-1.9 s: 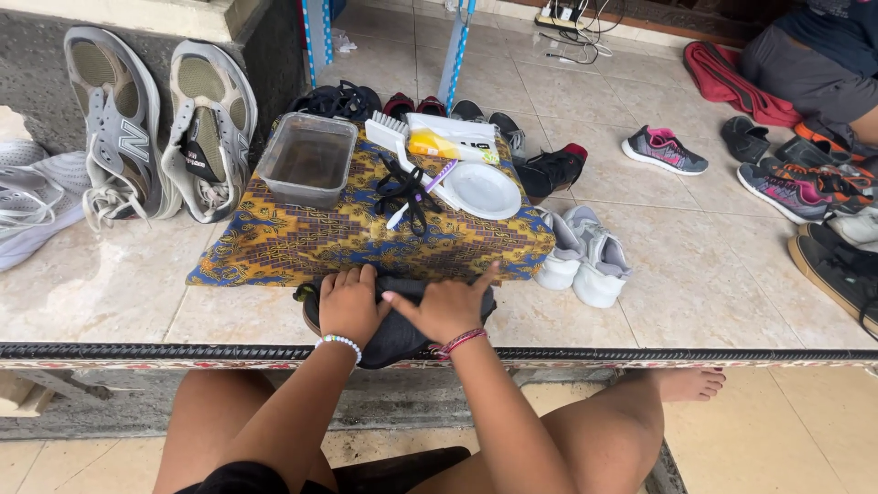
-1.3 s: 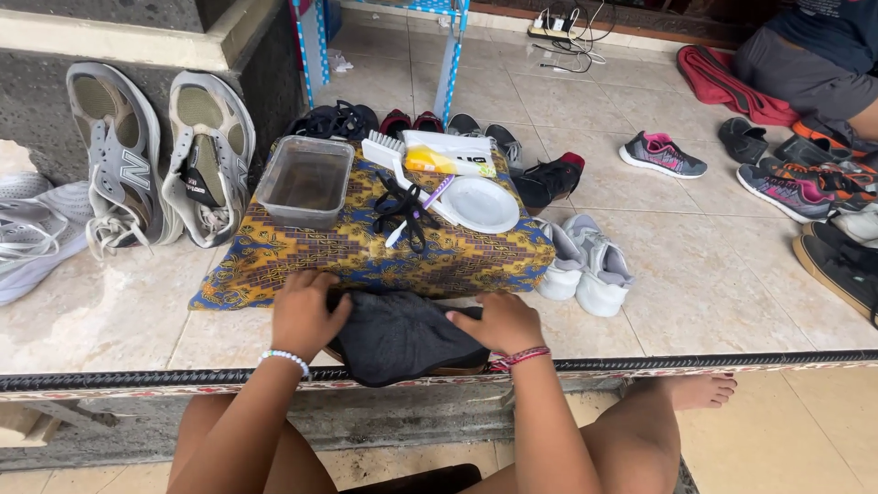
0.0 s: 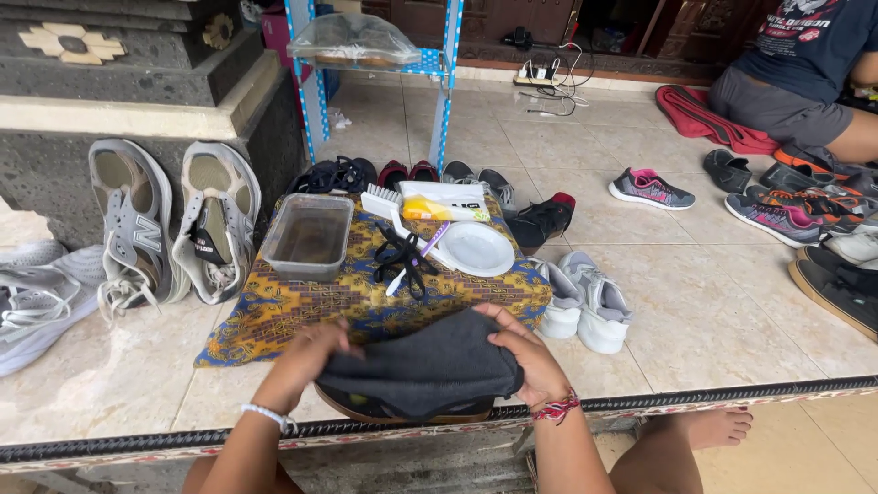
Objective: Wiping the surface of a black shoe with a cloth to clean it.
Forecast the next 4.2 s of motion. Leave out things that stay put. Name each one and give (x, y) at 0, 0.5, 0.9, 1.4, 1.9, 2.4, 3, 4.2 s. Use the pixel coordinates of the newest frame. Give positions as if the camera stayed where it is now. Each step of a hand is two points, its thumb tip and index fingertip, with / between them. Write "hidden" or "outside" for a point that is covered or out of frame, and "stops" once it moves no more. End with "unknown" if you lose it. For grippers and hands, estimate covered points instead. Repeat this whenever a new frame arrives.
dark grey cloth: (425, 365) (431, 394) (428, 374) (417, 356) (423, 384) (424, 378) stops
black shoe with brown sole: (406, 408) (406, 408) (406, 408) (406, 408) (408, 385) (400, 383) stops
left hand: (343, 331)/(361, 355) (419, 374)/(438, 352) (389, 347)/(379, 348) (349, 323)/(343, 285) (439, 371)/(428, 346) (448, 422)/(425, 349) (447, 411)/(425, 350) (444, 411)/(425, 351)
right hand: (489, 337)/(475, 311) (464, 349)/(440, 316) (497, 310)/(480, 303) (491, 304)/(498, 275) (453, 368)/(461, 339) (470, 377)/(496, 355) (469, 378)/(498, 362) (475, 342)/(488, 335)

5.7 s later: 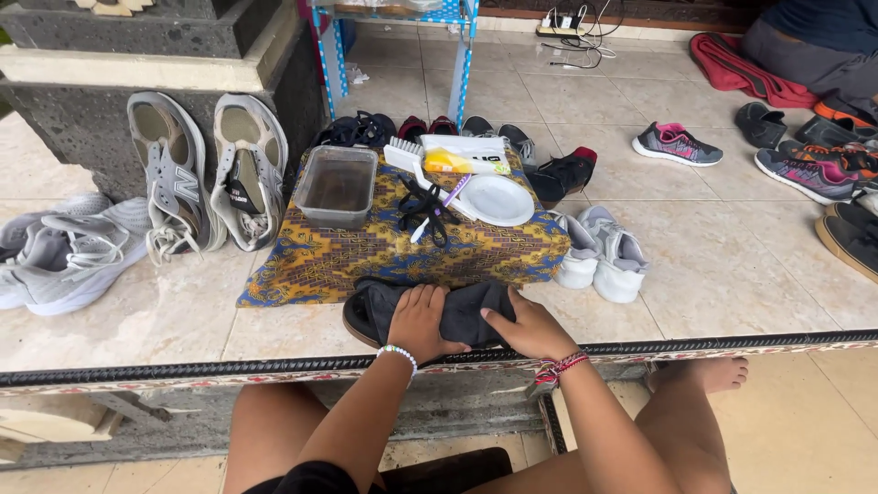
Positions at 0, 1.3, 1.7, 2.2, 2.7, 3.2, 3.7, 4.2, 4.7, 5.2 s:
left hand: (465, 347)/(445, 293) (468, 353)/(450, 291) (472, 349)/(450, 290) (468, 345)/(448, 286) (466, 344)/(447, 289) (468, 339)/(445, 289) stops
right hand: (482, 310)/(509, 291) (513, 297)/(518, 298) (502, 313)/(520, 309) (490, 312)/(516, 307) (510, 308)/(517, 299) (506, 296)/(519, 292) (497, 300)/(520, 290) (492, 301)/(515, 291) (512, 315)/(516, 310) (533, 305)/(532, 305)

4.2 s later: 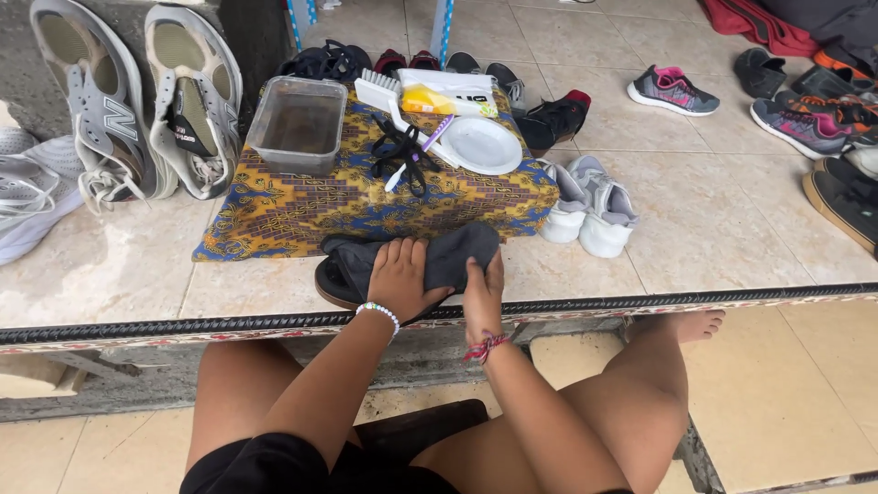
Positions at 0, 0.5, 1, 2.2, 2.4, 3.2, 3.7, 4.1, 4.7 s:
dark grey cloth: (425, 263) (428, 266) (431, 266) (337, 183) (319, 187) (391, 258) (378, 256) (405, 262) (348, 251)
left hand: (449, 288)/(422, 247) (450, 293)/(423, 245) (447, 295)/(432, 239) (301, 138)/(311, 152) (282, 161)/(292, 157) (453, 278)/(444, 265) (424, 260)/(387, 232) (451, 274)/(441, 251) (373, 243)/(357, 232)
right hand: (473, 258)/(498, 248) (494, 273)/(498, 267) (516, 262)/(515, 261) (429, 294)/(450, 272) (429, 303)/(455, 293) (445, 267)/(455, 261) (438, 300)/(462, 242) (449, 282)/(467, 232) (449, 294)/(464, 241)

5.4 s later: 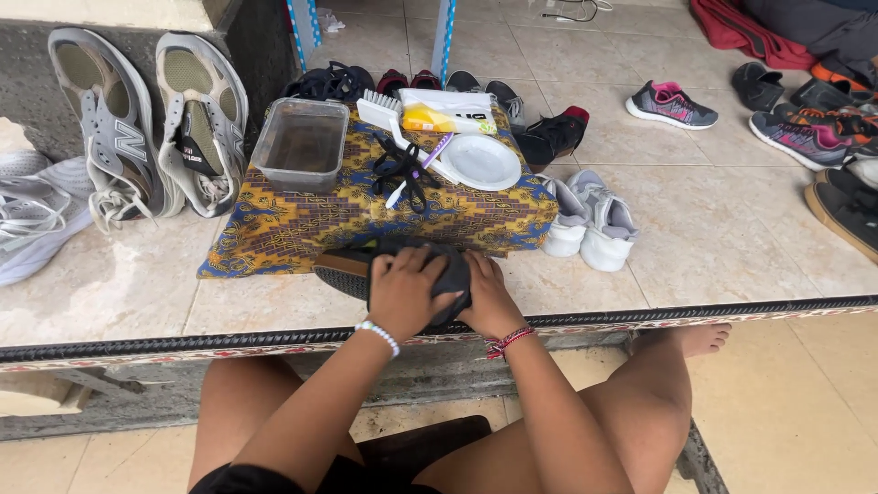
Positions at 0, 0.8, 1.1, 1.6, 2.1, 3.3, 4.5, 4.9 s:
dark grey cloth: (423, 280) (421, 282) (379, 272) (417, 281) (361, 267) (419, 284) (388, 273) (386, 277)
left hand: (451, 294)/(443, 259) (456, 307)/(452, 271) (406, 294)/(399, 255) (458, 300)/(449, 279) (395, 279)/(374, 242) (459, 308)/(452, 270) (424, 292)/(413, 259) (439, 289)/(417, 255)
right hand: (456, 307)/(462, 257) (454, 306)/(456, 258) (445, 306)/(458, 252) (448, 302)/(462, 234) (427, 300)/(463, 233) (438, 298)/(469, 230) (433, 302)/(461, 230) (425, 304)/(451, 236)

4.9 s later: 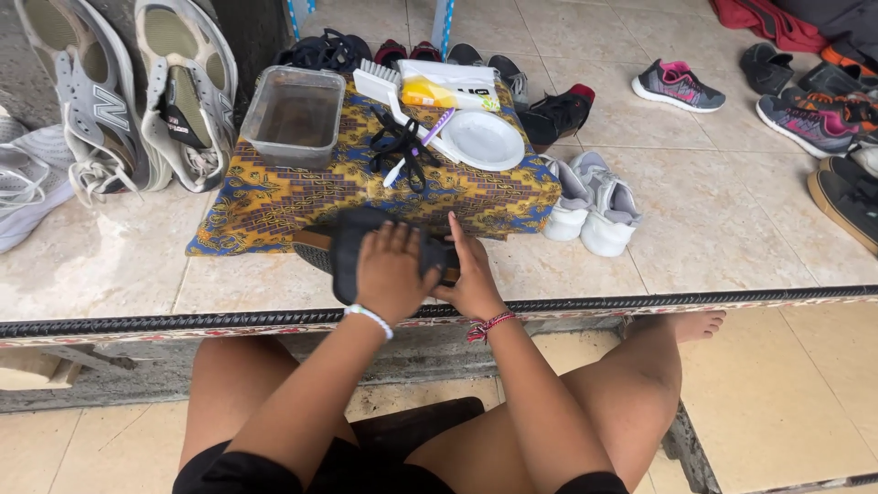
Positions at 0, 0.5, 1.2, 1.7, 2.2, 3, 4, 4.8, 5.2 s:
dark grey cloth: (384, 255) (352, 258) (396, 259) (343, 249) (370, 255) (399, 255) (395, 253) (343, 252) (398, 260)
black shoe with brown sole: (376, 252) (400, 259) (387, 259) stops
left hand: (438, 270)/(416, 234) (385, 260)/(375, 226) (427, 280)/(426, 245) (378, 259)/(360, 230) (406, 261)/(390, 233) (447, 270)/(436, 238) (443, 276)/(446, 246) (375, 259)/(369, 234) (447, 284)/(448, 254)
right hand: (423, 284)/(452, 215) (442, 289)/(445, 221) (443, 292)/(443, 240) (445, 291)/(442, 235) (435, 293)/(440, 238) (439, 293)/(451, 244) (440, 290)/(451, 225) (434, 291)/(449, 226) (446, 288)/(452, 224)

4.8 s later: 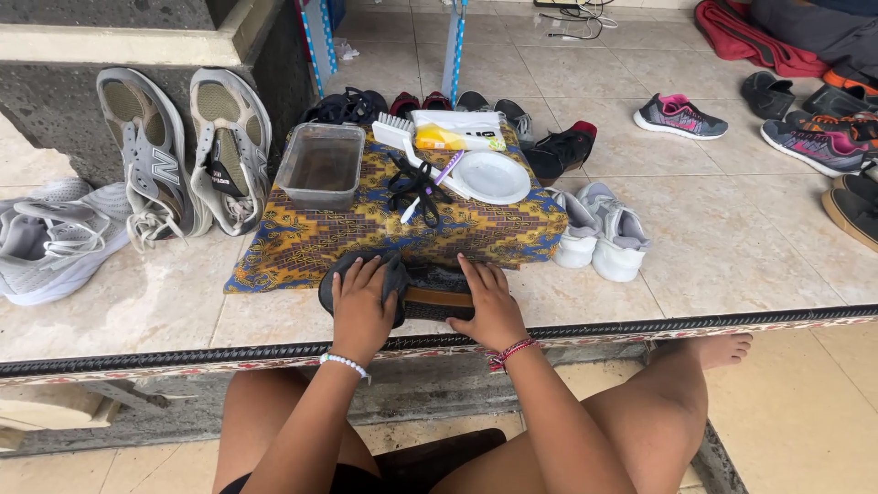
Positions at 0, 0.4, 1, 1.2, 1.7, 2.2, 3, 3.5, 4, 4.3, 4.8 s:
dark grey cloth: (364, 284) (415, 290) (389, 284) (373, 288) (373, 284) (421, 289) (381, 283) (388, 286) (429, 292) (396, 290) (434, 292)
left hand: (393, 290)/(388, 267) (461, 312)/(461, 283) (417, 305)/(407, 264) (394, 287)/(383, 260) (405, 286)/(388, 266) (464, 296)/(451, 268) (407, 280)/(396, 261) (425, 293)/(411, 266) (461, 304)/(454, 270) (425, 299)/(414, 268) (477, 316)/(464, 279)
right hand: (449, 319)/(461, 257) (460, 316)/(463, 255) (451, 317)/(458, 257) (451, 316)/(455, 261) (449, 317)/(454, 265) (455, 311)/(480, 240) (444, 312)/(488, 248) (447, 313)/(488, 257) (460, 314)/(487, 257) (451, 312)/(485, 258) (473, 318)/(489, 263)

